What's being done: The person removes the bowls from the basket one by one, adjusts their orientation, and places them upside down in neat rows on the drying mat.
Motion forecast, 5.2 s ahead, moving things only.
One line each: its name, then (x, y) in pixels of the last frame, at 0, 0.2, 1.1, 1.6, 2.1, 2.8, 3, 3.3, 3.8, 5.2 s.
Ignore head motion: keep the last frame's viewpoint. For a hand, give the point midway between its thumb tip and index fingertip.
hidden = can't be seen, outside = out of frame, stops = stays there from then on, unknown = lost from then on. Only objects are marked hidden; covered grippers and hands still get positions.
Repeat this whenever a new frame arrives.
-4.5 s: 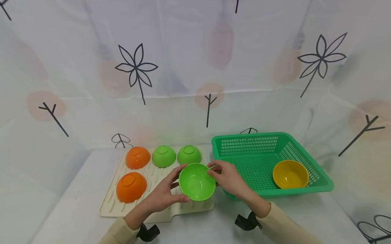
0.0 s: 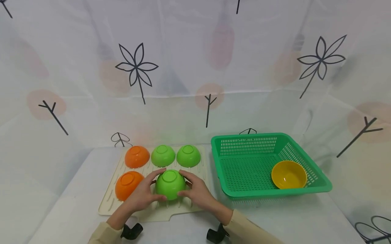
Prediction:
green plastic bowl: (170, 184) (168, 184) (161, 184) stops
left hand: (172, 184) (170, 184) (165, 180) stops
right hand: (183, 182) (180, 182) (172, 182) (172, 183) (174, 181) (182, 166) (190, 159) (212, 151) (254, 139) (291, 166)

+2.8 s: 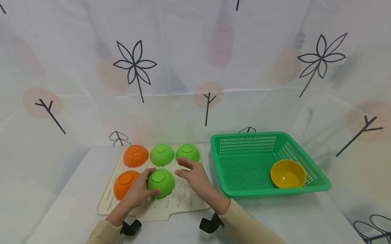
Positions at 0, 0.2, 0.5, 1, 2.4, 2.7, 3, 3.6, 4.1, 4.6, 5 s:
yellow plastic bowl: (288, 174) (288, 174) (288, 174) (288, 174) (286, 174) (283, 174) (279, 173) (273, 166) (264, 161) (250, 163) (237, 170)
right hand: (181, 165) (190, 158) (211, 150) (253, 138) (291, 165) (289, 165) (286, 163) (279, 156) (271, 149) (259, 151) (246, 158)

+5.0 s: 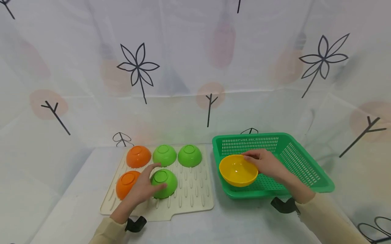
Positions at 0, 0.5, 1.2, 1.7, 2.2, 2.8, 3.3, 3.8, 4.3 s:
yellow plastic bowl: (238, 170) (229, 175) (208, 179) (202, 177) (199, 178) (198, 178) (196, 177) (191, 172) (190, 174)
left hand: (169, 175) (187, 175) (202, 180) (202, 178) (199, 180) (197, 182) (194, 181) (189, 177) (188, 178)
right hand: (248, 158) (239, 162) (220, 165) (215, 163) (213, 164) (213, 168) (213, 169) (212, 171) (207, 173)

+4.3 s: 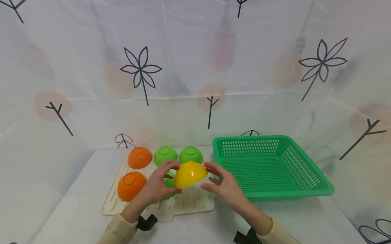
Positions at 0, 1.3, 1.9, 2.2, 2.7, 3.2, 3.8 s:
yellow plastic bowl: (191, 174) (195, 180) (193, 180) (193, 181) (193, 181) (194, 182) hidden
right hand: (207, 174) (204, 177) (201, 180) stops

